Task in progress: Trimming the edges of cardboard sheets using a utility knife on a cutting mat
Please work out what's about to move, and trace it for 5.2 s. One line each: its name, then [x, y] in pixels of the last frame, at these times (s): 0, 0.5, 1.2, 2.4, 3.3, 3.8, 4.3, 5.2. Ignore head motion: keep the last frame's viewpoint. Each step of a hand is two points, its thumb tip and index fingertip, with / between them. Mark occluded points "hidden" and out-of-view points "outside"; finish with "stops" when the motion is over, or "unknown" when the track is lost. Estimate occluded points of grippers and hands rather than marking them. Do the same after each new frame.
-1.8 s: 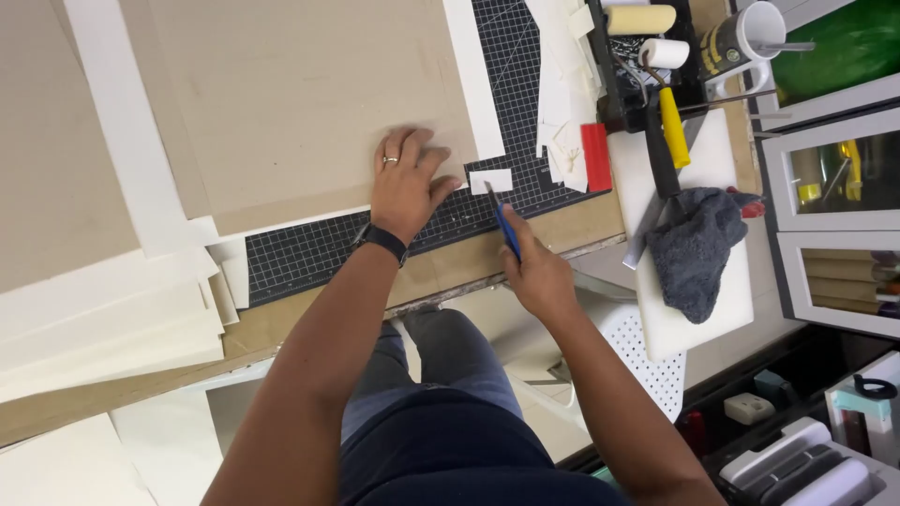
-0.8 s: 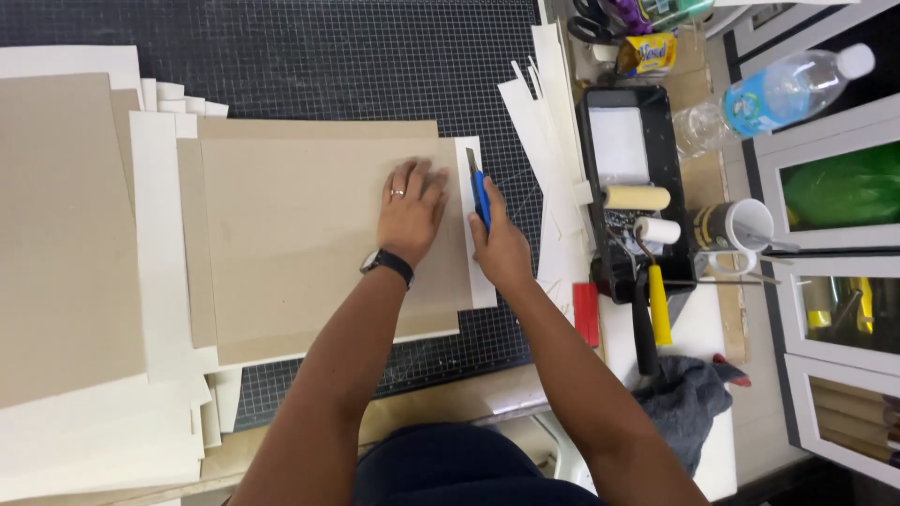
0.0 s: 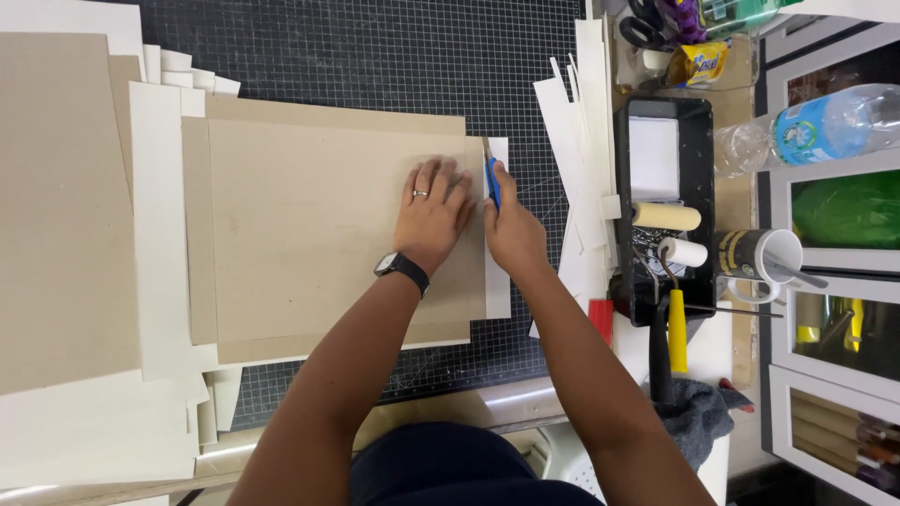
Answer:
blue utility knife: [492, 179] [491, 191] [492, 227] [495, 296] [498, 337] [498, 359] [536, 347] [497, 182]
right hand: [491, 203]/[498, 169] [490, 218]/[495, 186] [490, 254]/[497, 223] [490, 325]/[501, 289] [491, 365]/[505, 326] [491, 388]/[505, 348] [524, 373]/[541, 328] [491, 204]/[504, 166]

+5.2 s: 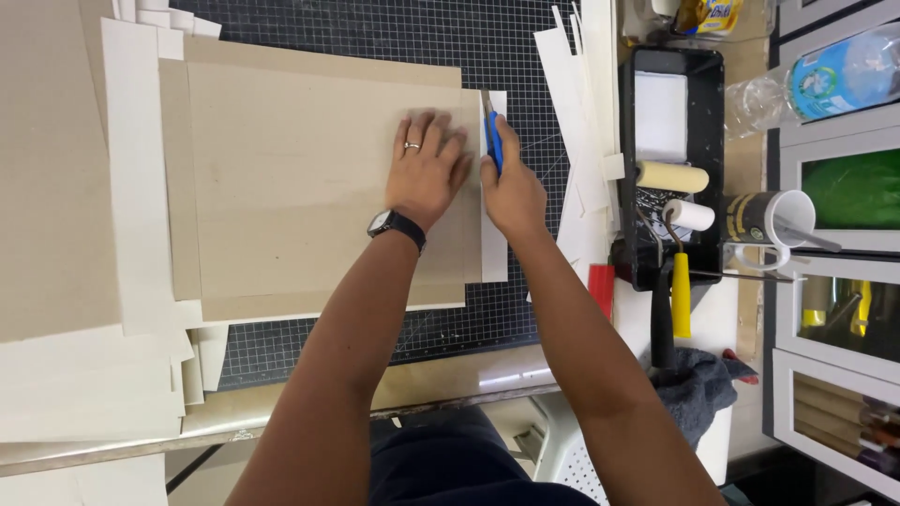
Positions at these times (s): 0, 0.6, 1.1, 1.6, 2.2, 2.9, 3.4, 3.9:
blue utility knife: [494, 136] [489, 163] [491, 235] [493, 257] [505, 291] [503, 165] [491, 135] [489, 151]
right hand: [487, 160]/[501, 119] [488, 191]/[493, 153] [488, 263]/[499, 223] [487, 286]/[501, 244] [499, 320]/[509, 278] [496, 190]/[511, 150] [486, 160]/[497, 121] [490, 180]/[494, 142]

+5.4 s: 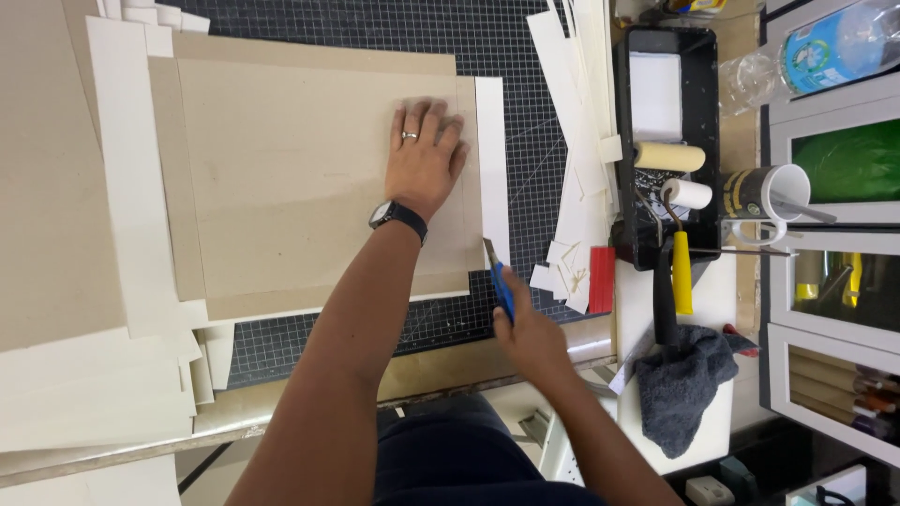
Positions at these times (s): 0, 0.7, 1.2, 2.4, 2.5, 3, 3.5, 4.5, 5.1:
blue utility knife: [501, 284] [523, 271] [517, 285] [536, 196] [563, 193] [438, 336] [383, 347] [383, 341] [415, 360]
notched cardboard sheet: [321, 174] [321, 174] [321, 174] [354, 174] [377, 183] [406, 172] stops
wide white paper strip: [492, 171] [547, 195] [535, 238] stops
long wide white paper strip: [132, 176] [132, 176] [132, 176] [132, 176] [213, 239] [270, 227] [262, 222] stops
left hand: [465, 147]/[458, 122] [466, 144]/[458, 119] [427, 180]/[422, 163] [314, 318]/[297, 296] [360, 320]/[339, 293] [350, 287]/[360, 266] [343, 261]/[337, 221] [347, 261]/[342, 220] [344, 263]/[347, 225]
right hand: [499, 313]/[509, 274] [516, 294]/[531, 252] [502, 295]/[539, 261] [519, 204]/[552, 178] [538, 195]/[585, 173] [428, 366]/[448, 311] [383, 368]/[379, 323] [399, 381]/[388, 332] [413, 387]/[419, 338]

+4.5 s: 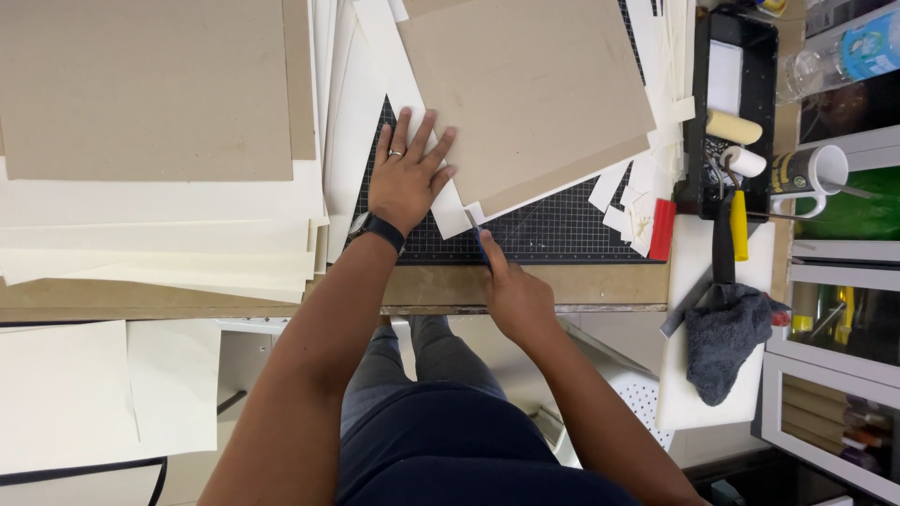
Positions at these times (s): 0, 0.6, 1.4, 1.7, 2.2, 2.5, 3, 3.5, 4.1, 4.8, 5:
blue utility knife: [481, 240] [511, 257] [492, 238] [495, 234] [499, 244] [508, 267] [474, 257] [541, 257] [548, 252] [578, 243] [630, 204]
notched cardboard sheet: [525, 87] [525, 87] [525, 87] [525, 87] [525, 87] [525, 87] [525, 87] [532, 82] [524, 97] [446, 40] [440, 37]
long wide white paper strip: [408, 105] [408, 105] [408, 105] [408, 105] [408, 105] [408, 105] [426, 178] [435, 182] [471, 237] [554, 225] [593, 203]
small white square offcut: [475, 212] [475, 212] [475, 212] [475, 212] [475, 212] [475, 212] [475, 212] [469, 212] [462, 228] [494, 214] [501, 213]
left hand: [455, 168]/[453, 133] [453, 169]/[459, 136] [468, 180]/[458, 140] [467, 180]/[458, 136] [468, 181]/[459, 136] [467, 181]/[459, 137] [426, 145]/[424, 118] [431, 26]/[434, 8] [488, 44]/outside [373, 2]/outside [350, 15]/[304, 13]
right hand: [491, 278]/[486, 233] [507, 281]/[516, 239] [496, 270]/[498, 227] [502, 263]/[499, 221] [507, 281]/[504, 240] [511, 292]/[510, 251] [489, 302]/[483, 263] [543, 282]/[542, 244] [563, 290]/[555, 254] [590, 272]/[580, 239] [624, 223]/[633, 186]

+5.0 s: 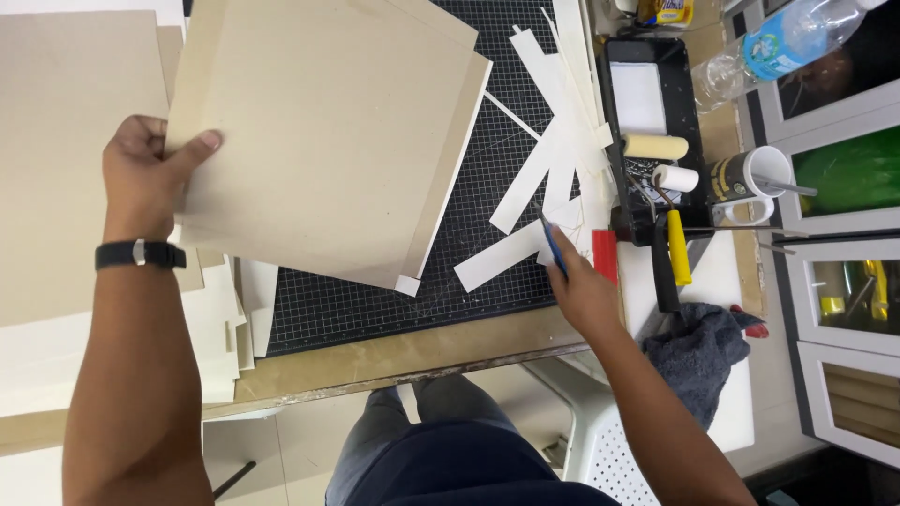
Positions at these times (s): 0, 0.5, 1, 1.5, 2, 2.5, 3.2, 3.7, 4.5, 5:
blue utility knife: [554, 246] [559, 117] [587, 196] [563, 175] [513, 257] [518, 293] [504, 293] [505, 294] [525, 307] [533, 189]
notched cardboard sheet: [321, 129] [230, 166] [236, 188] [315, 198] [374, 164] stops
long wide white paper strip: [517, 250] [517, 245] [553, 173] stops
thin white paper sliver: [513, 117] [496, 42] [503, 27] stops
small white square offcut: [406, 285] [402, 288] [413, 289] [467, 286] [500, 258] [500, 258] [500, 258] [500, 258] [510, 263] [524, 259]
narrow white edge trimming: hidden [391, 154] [392, 165] [444, 175] [489, 147] stops
left hand: [217, 135]/[172, 143] [141, 247]/[103, 265] [154, 265]/[123, 283] [246, 257]/[219, 267] [345, 231]/[313, 192] [487, 264]/[486, 230] [487, 264]/[486, 231] [489, 262]/[486, 229] [488, 263]/[486, 230] [466, 149]/[463, 121]
right hand: [550, 267]/[554, 228] [554, 133]/[563, 99] [587, 213]/[576, 171] [559, 191]/[566, 153] [508, 275]/[518, 235] [515, 312]/[523, 273] [506, 317]/[512, 277] [509, 322]/[508, 282] [523, 327]/[527, 287] [527, 213]/[537, 169]

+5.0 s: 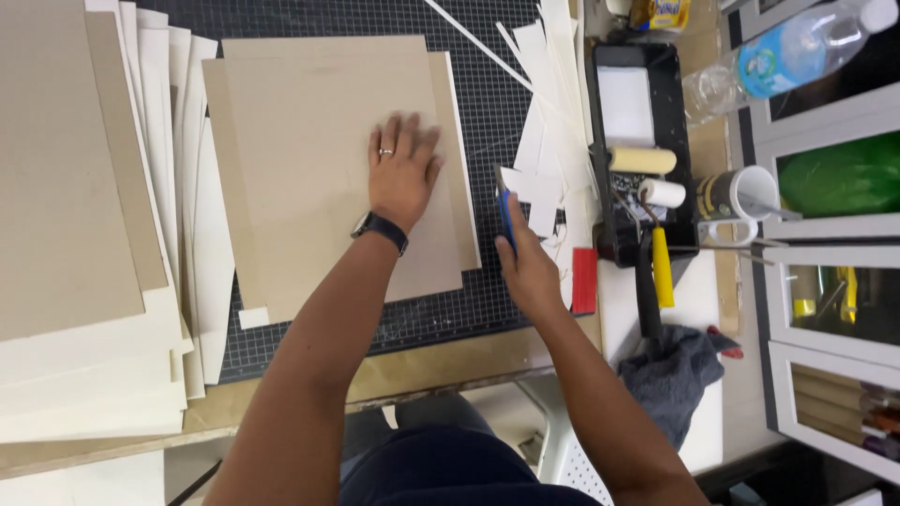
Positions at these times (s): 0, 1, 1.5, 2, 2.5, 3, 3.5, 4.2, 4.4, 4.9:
blue utility knife: [506, 212] [454, 87] [462, 134] [473, 187] [483, 241] [484, 245] [488, 284] [499, 321] [518, 284] [522, 250]
small white square offcut: [497, 283] [524, 274] [524, 274] [524, 274] [524, 274] [524, 274] [524, 274] [524, 274] hidden hidden
narrow white edge trimming: [464, 160] [464, 160] [464, 160] [464, 160] [464, 160] [464, 160] [464, 160] [469, 163] [469, 162] [483, 125]
left hand: [440, 160]/[437, 130] [441, 143]/[430, 116] [443, 142]/[431, 118] [442, 137]/[431, 114] [443, 137]/[431, 116] [463, 226]/[453, 195] [462, 233]/[451, 201] [462, 234]/[450, 204] [456, 234]/[449, 218] [234, 250]/[219, 231]
right hand: [499, 238]/[511, 190] [458, 113]/[459, 79] [463, 160]/[464, 128] [473, 213]/[480, 174] [482, 271]/[491, 232] [484, 274]/[487, 243] [490, 312]/[493, 280] [498, 348]/[501, 309] [509, 303]/[518, 269] [512, 277]/[527, 239]

